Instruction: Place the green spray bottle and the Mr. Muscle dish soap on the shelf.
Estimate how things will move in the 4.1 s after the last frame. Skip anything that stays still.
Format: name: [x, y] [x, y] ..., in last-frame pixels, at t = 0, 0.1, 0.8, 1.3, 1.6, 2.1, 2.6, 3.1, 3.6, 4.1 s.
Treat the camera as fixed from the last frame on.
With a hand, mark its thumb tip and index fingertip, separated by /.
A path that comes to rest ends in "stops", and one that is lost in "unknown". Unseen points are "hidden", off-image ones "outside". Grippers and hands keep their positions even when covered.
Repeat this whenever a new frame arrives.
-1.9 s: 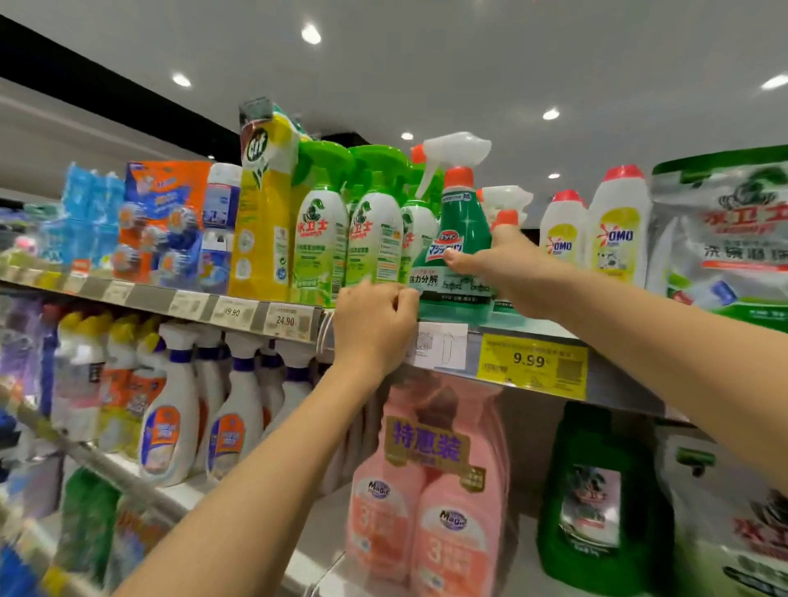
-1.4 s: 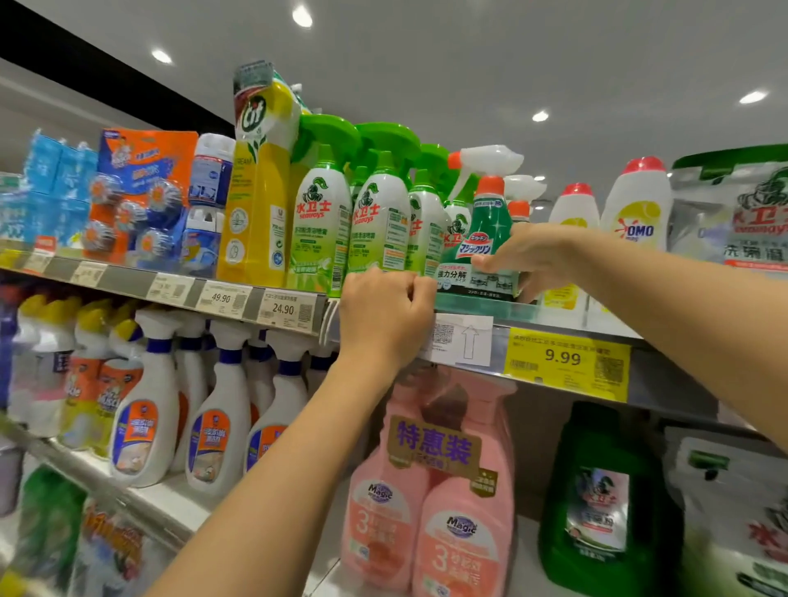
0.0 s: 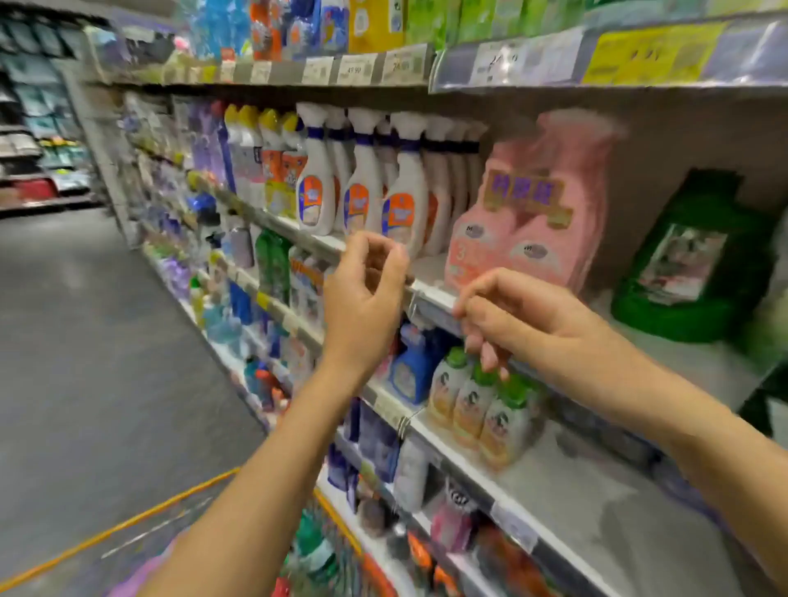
green spray bottle: [314, 548] [314, 548] [281, 542] [286, 530] [278, 536] [250, 529] [336, 488] [527, 47] outside outside
left hand: [402, 244]/[402, 263] [359, 365]/[358, 386] outside outside outside/[213, 588] [242, 547]/[237, 535] [321, 505]/[316, 477] [499, 44]/[495, 84] outside/[493, 27] [486, 7]/[489, 48]
right hand: [460, 297]/[459, 318] [439, 418]/[433, 427] [274, 586]/[295, 556] [281, 553]/[306, 523] [275, 550]/[296, 523] [241, 535]/[242, 508] [326, 523]/[335, 455] [524, 65]/[530, 22] outside outside

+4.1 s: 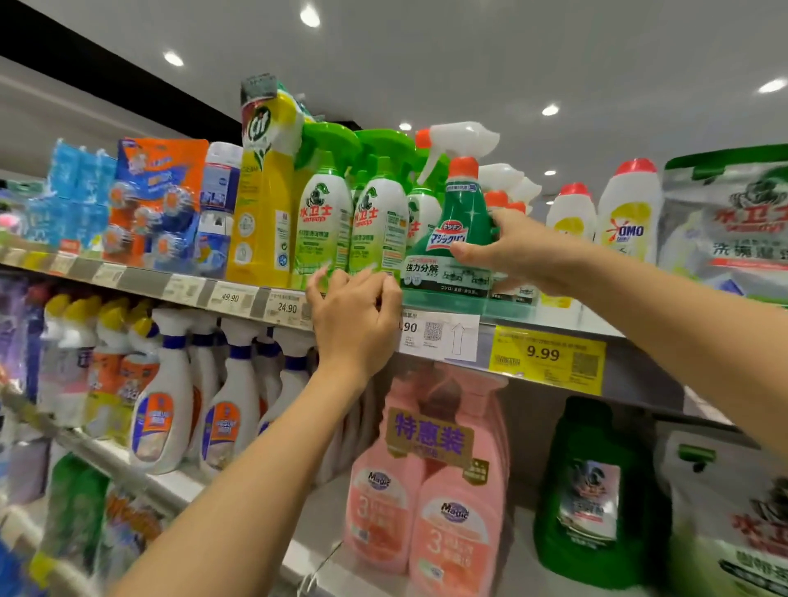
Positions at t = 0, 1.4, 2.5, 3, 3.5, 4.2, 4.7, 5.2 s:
left hand: [382, 274]/[387, 306] outside unknown
right hand: [446, 251]/[452, 240] outside unknown

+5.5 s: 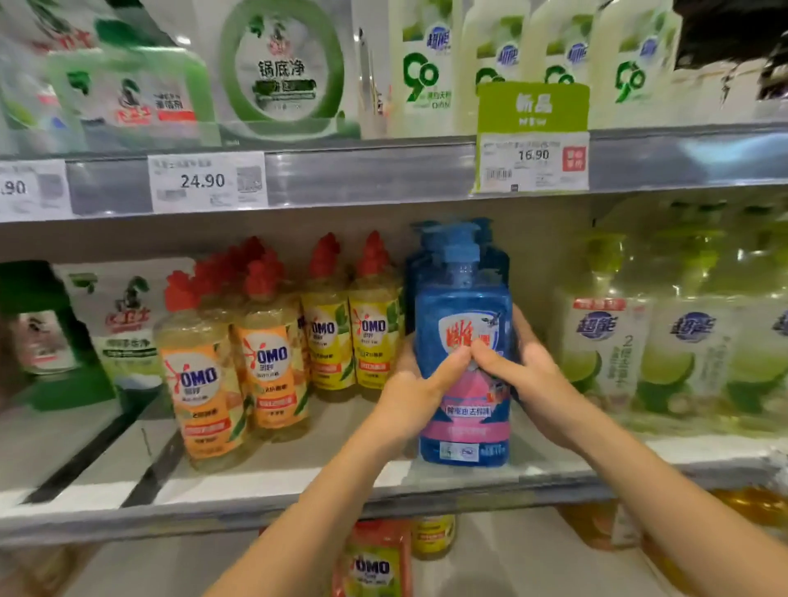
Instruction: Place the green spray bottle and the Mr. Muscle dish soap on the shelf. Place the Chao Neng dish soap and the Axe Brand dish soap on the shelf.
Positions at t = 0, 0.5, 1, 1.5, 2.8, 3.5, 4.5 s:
blue dish soap pump bottle: [463, 363] [483, 349] [508, 318] [504, 306] hidden hidden hidden
left hand: [468, 349]/[452, 334] [477, 386]/[464, 337] [464, 418]/[461, 385] [468, 416]/[470, 388] outside unknown
right hand: [469, 349]/[478, 294] [445, 333]/[498, 272] [477, 299]/[523, 253] [479, 296]/[511, 252] outside unknown

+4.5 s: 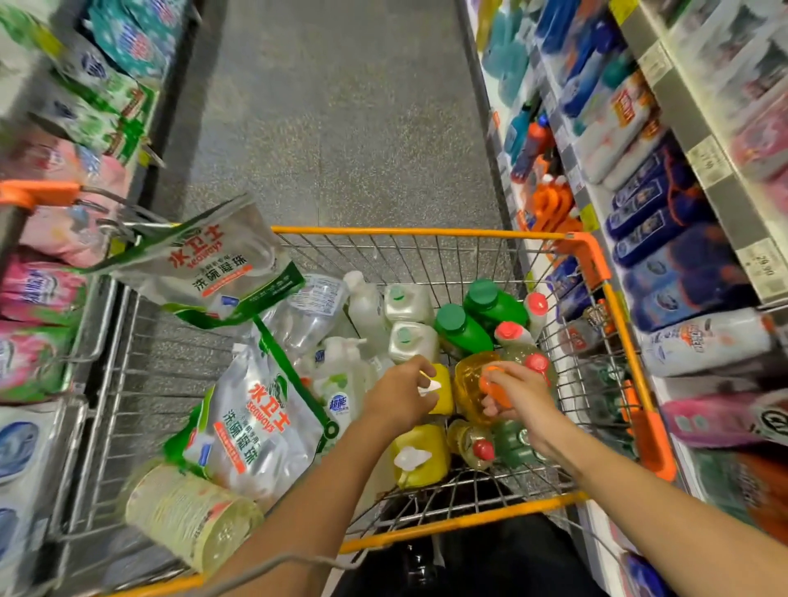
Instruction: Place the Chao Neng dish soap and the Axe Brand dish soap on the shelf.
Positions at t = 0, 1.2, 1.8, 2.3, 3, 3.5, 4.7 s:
orange Chao Neng dish soap bottle: [484, 386] [509, 294] [500, 253] [545, 304] hidden hidden hidden
left hand: [436, 392]/[433, 374] [542, 330]/[474, 237] [466, 174]/[469, 196] [565, 288]/[517, 225] unknown
right hand: [483, 374]/[478, 370] [620, 81]/[584, 95] [550, 245]/[494, 241] [584, 303]/[568, 260] unknown

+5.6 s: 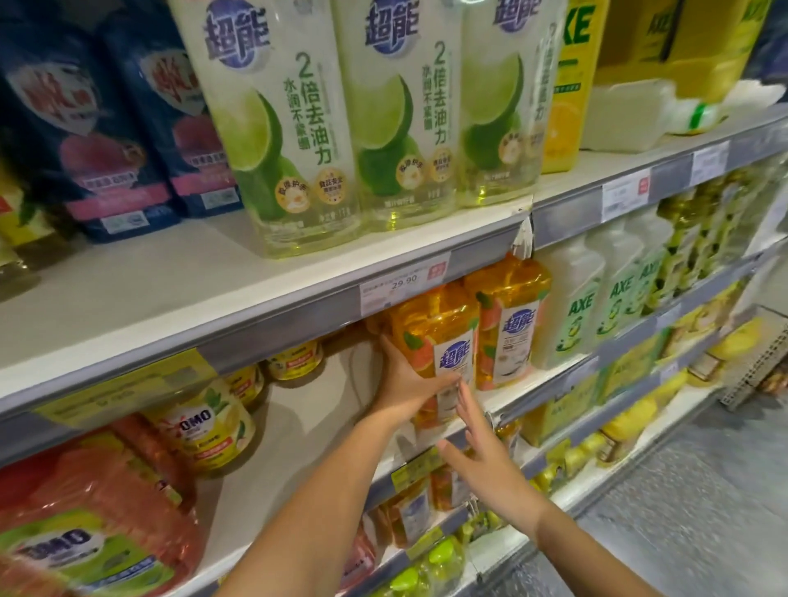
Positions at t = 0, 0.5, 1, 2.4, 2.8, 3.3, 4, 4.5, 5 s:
orange Chao Neng dish soap bottle: [437, 348] [445, 347] [445, 445] hidden hidden hidden hidden hidden hidden
left hand: [467, 375]/[400, 323] [469, 379]/[390, 322] outside unknown
right hand: [432, 435]/[459, 372] [456, 422]/[464, 380] [396, 558]/outside unknown

